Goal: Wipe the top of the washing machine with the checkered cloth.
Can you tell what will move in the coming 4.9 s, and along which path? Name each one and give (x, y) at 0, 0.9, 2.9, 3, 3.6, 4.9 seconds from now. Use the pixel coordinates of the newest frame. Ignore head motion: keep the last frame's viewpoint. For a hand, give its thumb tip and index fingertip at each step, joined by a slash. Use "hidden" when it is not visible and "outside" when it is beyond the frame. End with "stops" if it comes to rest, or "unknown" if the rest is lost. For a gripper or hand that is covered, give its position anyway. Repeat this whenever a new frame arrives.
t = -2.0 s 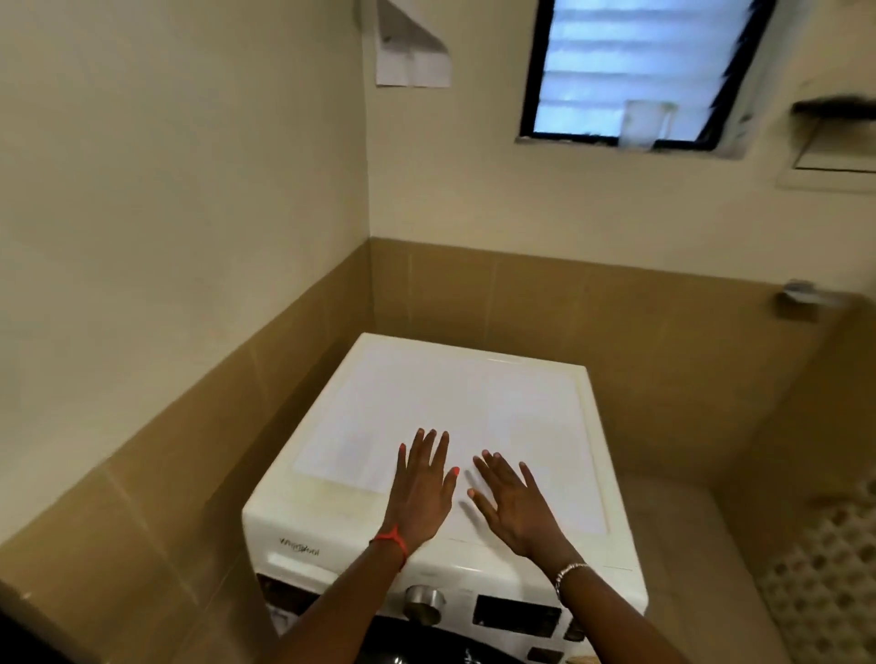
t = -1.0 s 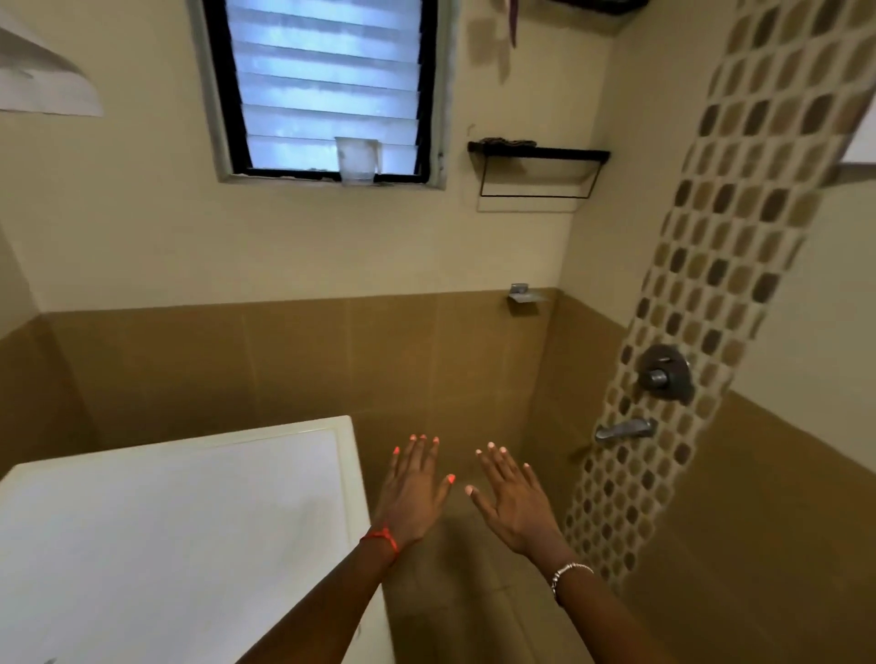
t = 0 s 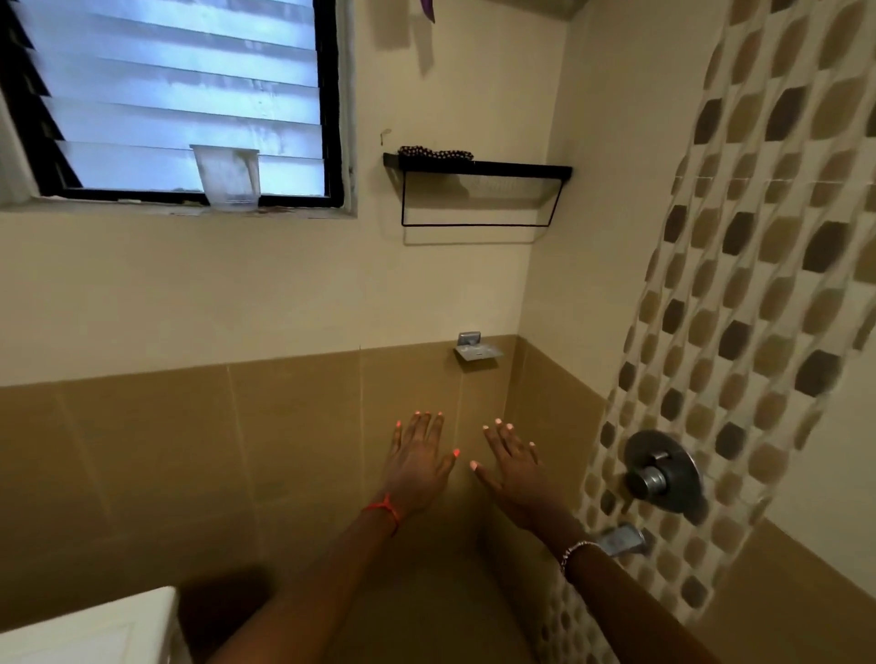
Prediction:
checkered cloth: (435, 153) (435, 153) (443, 150) (447, 141) (456, 143) outside
left hand: (455, 445)/(440, 407) (461, 253)/(447, 236) (422, 138)/(424, 143) (425, 129)/(418, 130) (428, 139)/(417, 131) outside
right hand: (471, 459)/(487, 421) (475, 237)/(477, 226) (457, 140)/(464, 138) (460, 134)/(467, 132) (475, 148)/(466, 134) (466, 661)/(455, 634)

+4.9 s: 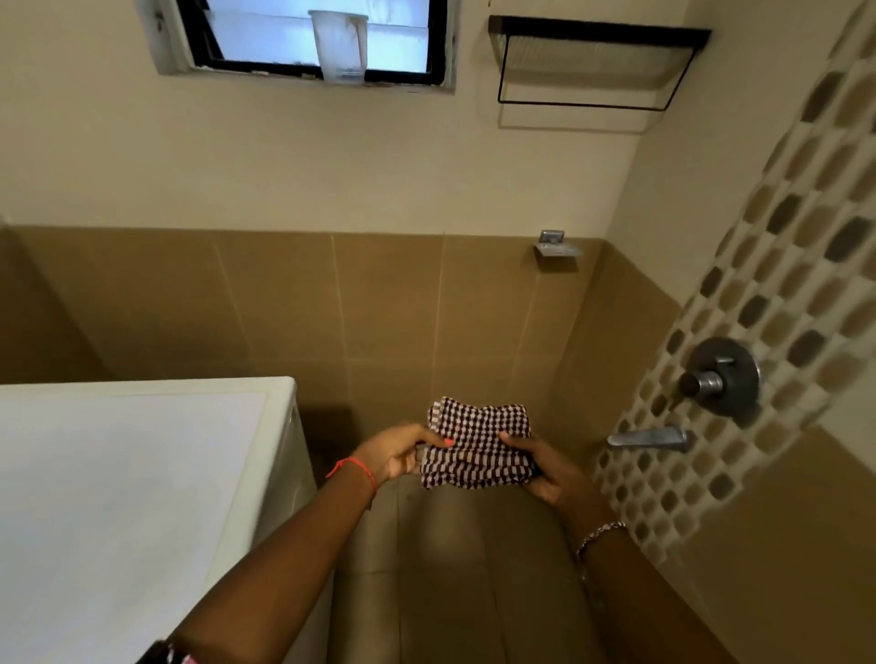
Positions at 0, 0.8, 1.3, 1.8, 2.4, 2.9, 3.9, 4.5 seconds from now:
checkered cloth: (476, 445) outside outside outside outside outside outside outside
left hand: (450, 452)/(456, 442) outside outside outside outside outside outside outside
right hand: (493, 442)/(489, 431) outside outside outside outside outside outside outside/(16, 368)

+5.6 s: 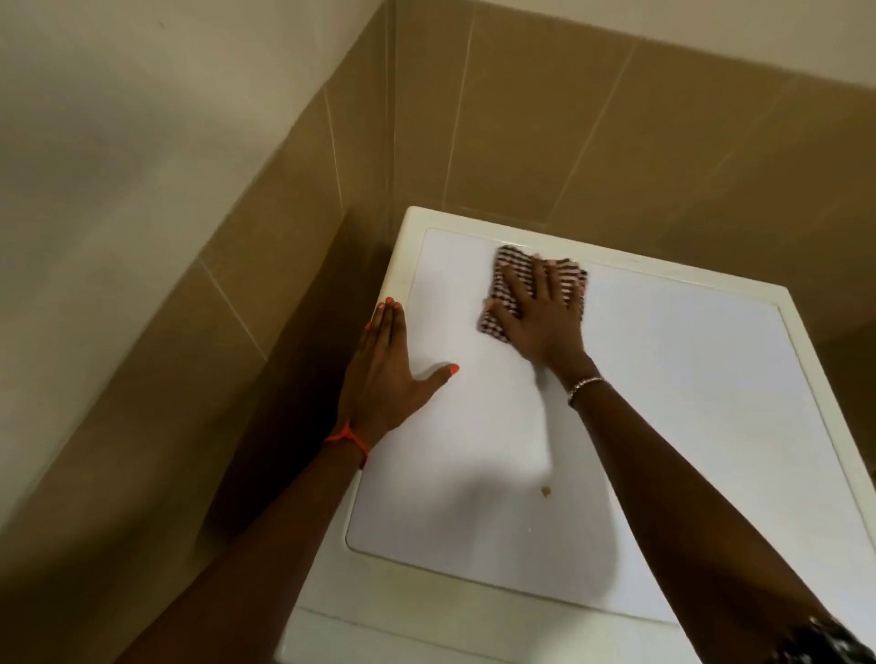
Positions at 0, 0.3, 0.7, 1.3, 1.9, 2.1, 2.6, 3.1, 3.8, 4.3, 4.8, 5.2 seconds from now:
checkered cloth: (532, 293) (574, 383) (495, 483) (513, 626) outside (741, 592) (710, 506) (671, 420) (650, 308) (646, 283) (735, 307) (742, 301)
left hand: (454, 360)/(394, 293) (448, 361)/(394, 301) (445, 362)/(395, 306) (442, 383)/(395, 328) (546, 460)/(498, 364) (568, 463)/(527, 367) (588, 425)/(539, 343) (596, 374)/(549, 304) (591, 337)/(550, 269) (614, 315)/(566, 249) stops
right hand: (491, 301)/(507, 267) (536, 394)/(544, 344) (435, 510)/(456, 435) outside/(470, 578) outside/(599, 599) (681, 593)/(705, 522) (672, 517)/(674, 456) (645, 429)/(642, 382) (623, 311)/(625, 275) (625, 293)/(623, 262) (709, 316)/(709, 283) (709, 305)/(712, 277)

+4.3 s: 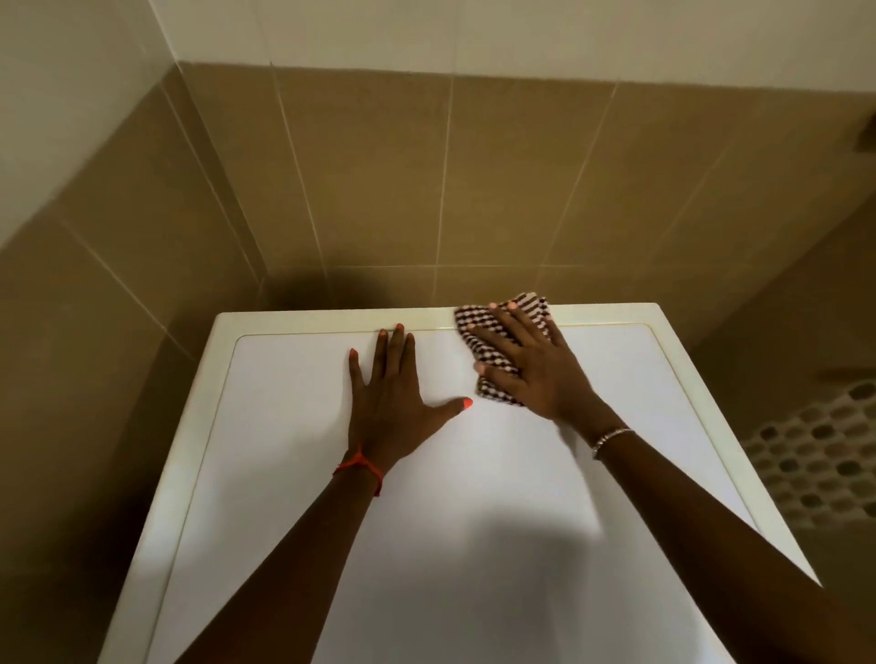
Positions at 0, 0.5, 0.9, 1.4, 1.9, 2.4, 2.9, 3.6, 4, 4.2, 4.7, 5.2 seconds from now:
checkered cloth: (504, 345) (603, 349) (608, 341) (570, 371) (675, 414) (713, 459) outside outside outside outside outside outside
left hand: (470, 396)/(407, 326) (471, 397)/(407, 326) (473, 398)/(408, 327) (466, 399)/(407, 330) (465, 443)/(405, 380) (464, 526)/(400, 450) (468, 596)/(401, 501) outside/(420, 638) outside outside outside outside
right hand: (481, 363)/(476, 323) (576, 368)/(574, 324) (573, 356)/(577, 315) (531, 389)/(537, 344) (626, 424)/(635, 374) (660, 459)/(695, 412) outside/(597, 594) outside outside outside outside outside

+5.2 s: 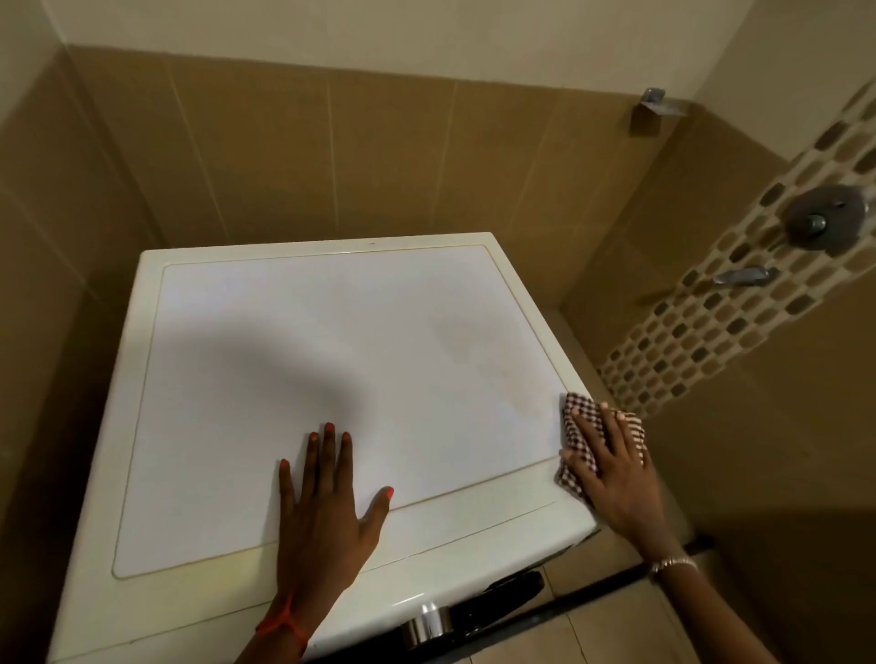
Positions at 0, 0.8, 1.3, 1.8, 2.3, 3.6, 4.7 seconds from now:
checkered cloth: (600, 442) (605, 481) (265, 596) (202, 639) outside outside (488, 606)
left hand: (386, 480)/(339, 445) (385, 492)/(338, 438) (185, 581)/(171, 512) (166, 645)/(189, 545) outside/(198, 550) outside/(212, 559) (300, 628)/(300, 509)
right hand: (573, 451)/(579, 410) (558, 477)/(585, 445) outside/(216, 572) outside outside outside/(385, 636) (472, 593)/(517, 584)

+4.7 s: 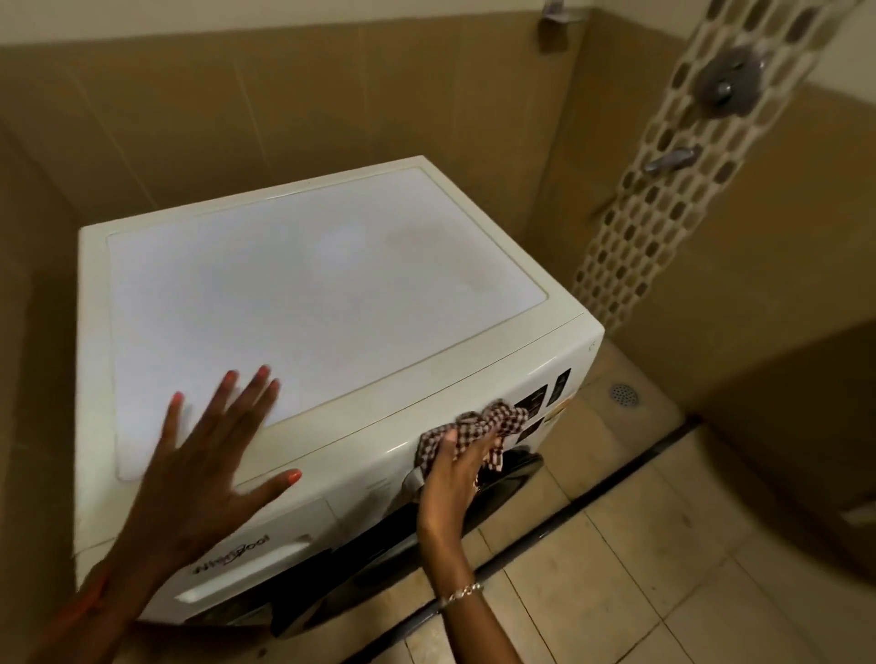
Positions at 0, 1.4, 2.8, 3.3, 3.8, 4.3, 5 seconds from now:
checkered cloth: (472, 434) (533, 389) (495, 409) (451, 293) (380, 82) (269, 1) (342, 33)
left hand: (298, 465)/(279, 385) (450, 429)/(458, 388) (430, 418)/(451, 376) (365, 243)/(388, 247) (271, 18)/(290, 20) outside outside
right hand: (453, 419)/(497, 416) (508, 371)/(543, 352) (460, 396)/(511, 387) (510, 276)/(456, 242) outside outside outside

